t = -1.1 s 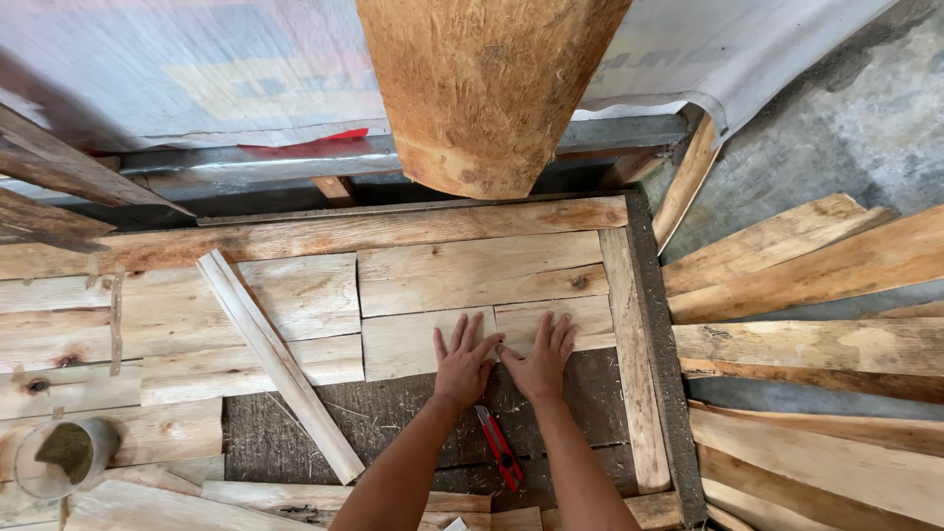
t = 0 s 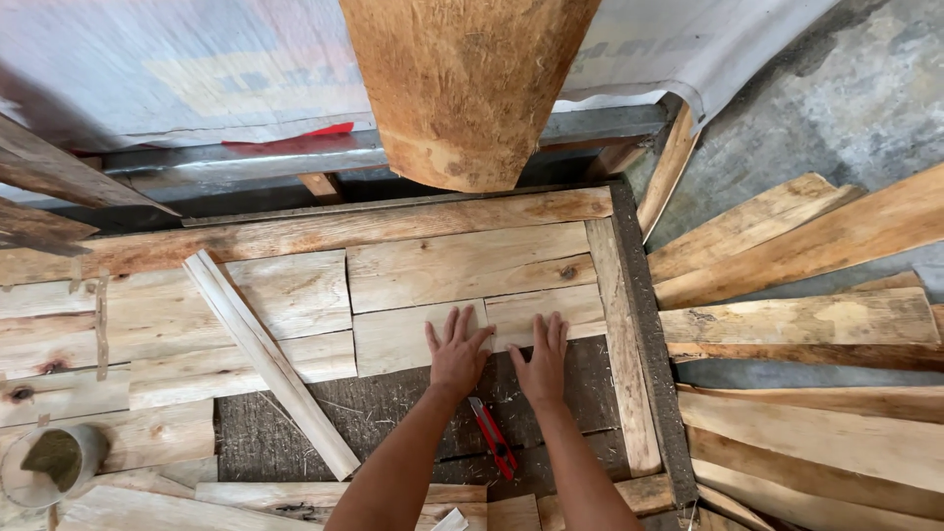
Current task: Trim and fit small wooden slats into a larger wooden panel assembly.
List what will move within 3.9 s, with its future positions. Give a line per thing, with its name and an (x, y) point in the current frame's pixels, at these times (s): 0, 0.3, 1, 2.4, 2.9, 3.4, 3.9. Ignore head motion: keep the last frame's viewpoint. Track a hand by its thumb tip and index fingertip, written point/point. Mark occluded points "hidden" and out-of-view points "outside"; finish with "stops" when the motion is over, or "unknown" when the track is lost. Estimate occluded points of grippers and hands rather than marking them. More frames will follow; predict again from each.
red utility knife: (493, 438) (493, 438) (493, 438) (493, 438) (493, 438) (493, 438) (480, 424)
left hand: (488, 353)/(492, 328) (488, 352)/(492, 327) (487, 352)/(493, 324) (483, 352)/(491, 316) (481, 353)/(487, 315) (489, 362)/(480, 332) (419, 437)/(415, 427)
right hand: (509, 347)/(540, 313) (520, 328)/(554, 297) (519, 327)/(553, 296) (504, 327)/(549, 290) (501, 329)/(546, 292) (508, 358)/(517, 350) (468, 432)/(477, 412)

